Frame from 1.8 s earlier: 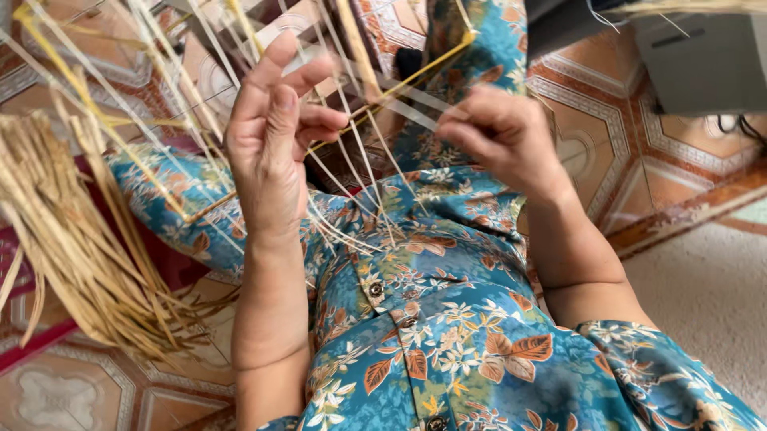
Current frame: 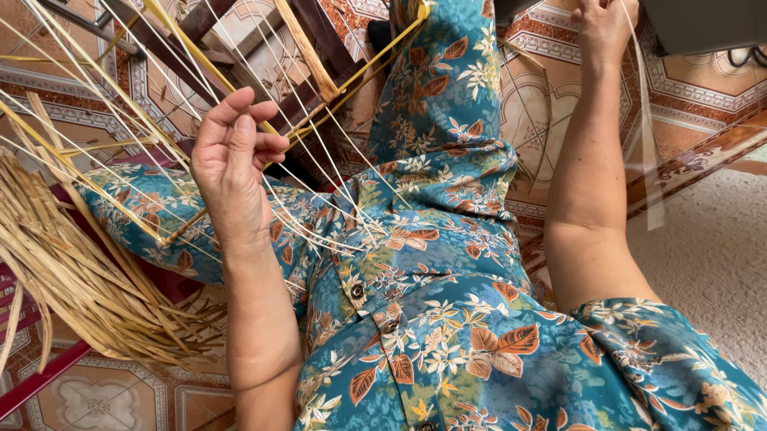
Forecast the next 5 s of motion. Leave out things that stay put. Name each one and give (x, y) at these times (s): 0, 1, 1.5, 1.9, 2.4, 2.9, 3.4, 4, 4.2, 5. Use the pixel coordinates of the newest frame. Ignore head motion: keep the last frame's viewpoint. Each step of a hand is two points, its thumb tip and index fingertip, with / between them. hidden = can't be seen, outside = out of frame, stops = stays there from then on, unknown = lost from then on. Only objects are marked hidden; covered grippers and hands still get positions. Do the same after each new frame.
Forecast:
yellow wire basket frame: (222, 84) (230, 126) (228, 128) (230, 132) (232, 139) (230, 140) (232, 138) (236, 133) stops
tan dried fiber strip: (307, 50) (307, 50) (314, 74) (324, 80) hidden hidden hidden (334, 86) (335, 84) (363, 85)
white cord length: (641, 84) (462, 93) (357, 99) (369, 121) (385, 134) (396, 128) (390, 148) (384, 146) (382, 144) (386, 150)
left hand: (241, 117)/(246, 97) (324, 73)/(327, 84) (322, 77)/(328, 74) (325, 75)/(333, 67) (331, 71)/(339, 79) (329, 75)/(338, 78) (329, 73)/(338, 81) (324, 74)/(337, 87) (327, 78)/(337, 78) (328, 67)/(341, 79)

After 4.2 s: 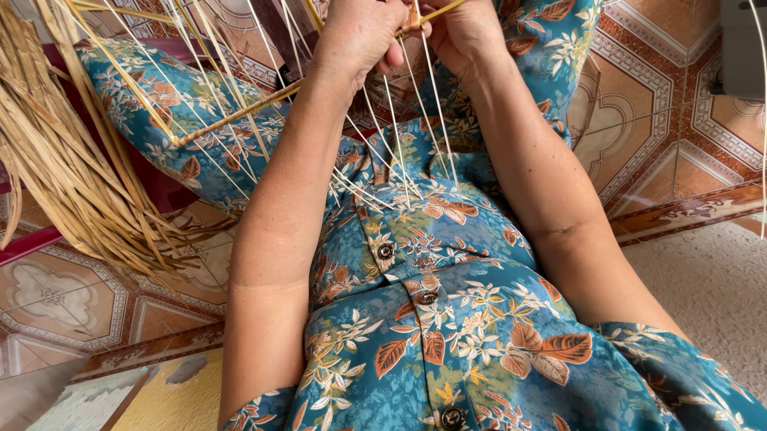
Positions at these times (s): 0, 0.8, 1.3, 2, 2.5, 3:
tan dried fiber strip: (415, 14) (448, 24) (502, 36) (434, 6) (476, 34) (484, 48)
left hand: (402, 5)/(412, 9) outside/(419, 11) (418, 40)/(421, 21) (421, 2)/(421, 14) outside (421, 9)/outside
right hand: outside (464, 36)/(477, 34) (576, 54)/(558, 54) (444, 35)/outside (496, 56)/(508, 53) (499, 69)/(511, 71)

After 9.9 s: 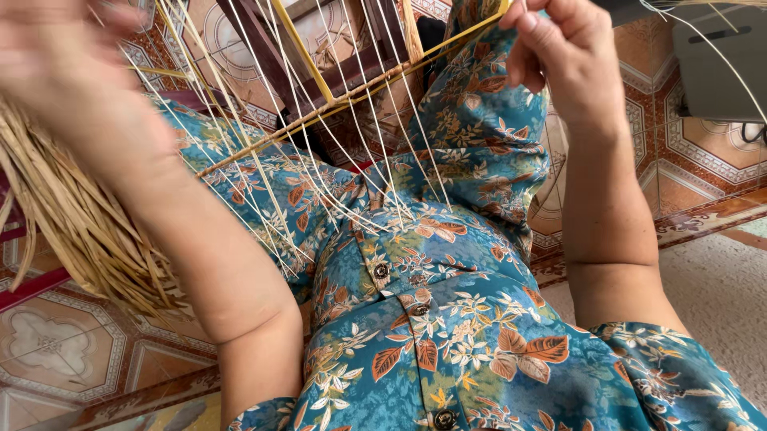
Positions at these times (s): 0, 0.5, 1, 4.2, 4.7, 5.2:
yellow wire basket frame: (306, 60) (306, 60) (306, 60) (287, 89) stops
white cord length: (523, 10) (474, 120) (439, 148) (429, 154) (424, 138) (425, 133)
left hand: (96, 5)/(96, 8) (459, 48)/(473, 38) (418, 45)/(439, 46) (407, 30)/(407, 42) (413, 44)/(416, 44) (415, 48)/(420, 63)
right hand: (524, 20)/(507, 31) (515, 76)/(500, 77) (702, 24)/(696, 13) unknown

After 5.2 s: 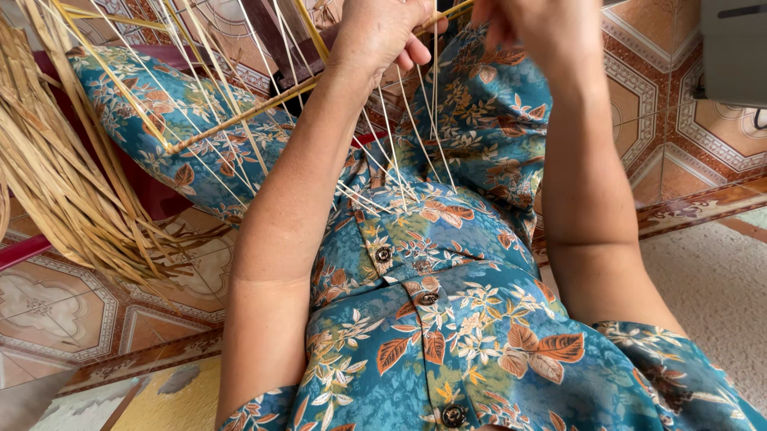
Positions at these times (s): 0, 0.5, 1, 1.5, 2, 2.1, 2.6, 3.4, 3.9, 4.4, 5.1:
tan dried fiber strip: hidden hidden hidden hidden (461, 35) (465, 39) (471, 46) (508, 39) (518, 39) (483, 30) (447, 21)
white cord length: (435, 102) (455, 112) (441, 109) (435, 109) (430, 111) (430, 112) (431, 114) (452, 100) (451, 105) (451, 109) (450, 116)
left hand: (429, 1)/(434, 19) (431, 5)/(432, 31) outside/(427, 28) (421, 9)/(433, 16) (417, 11)/(418, 8) (419, 24)/(416, 8) (423, 29)/(418, 10) (435, 22)/outside (434, 23)/outside outside (433, 6)/(440, 31)
right hand: (477, 6)/(471, 16) (448, 77)/(451, 93) (460, 55)/(444, 55) (429, 8)/(424, 16) (481, 52)/(486, 45) (494, 62)/(500, 44) (504, 58)/(511, 72) (587, 54)/(580, 69) (625, 68)/(599, 50) unknown

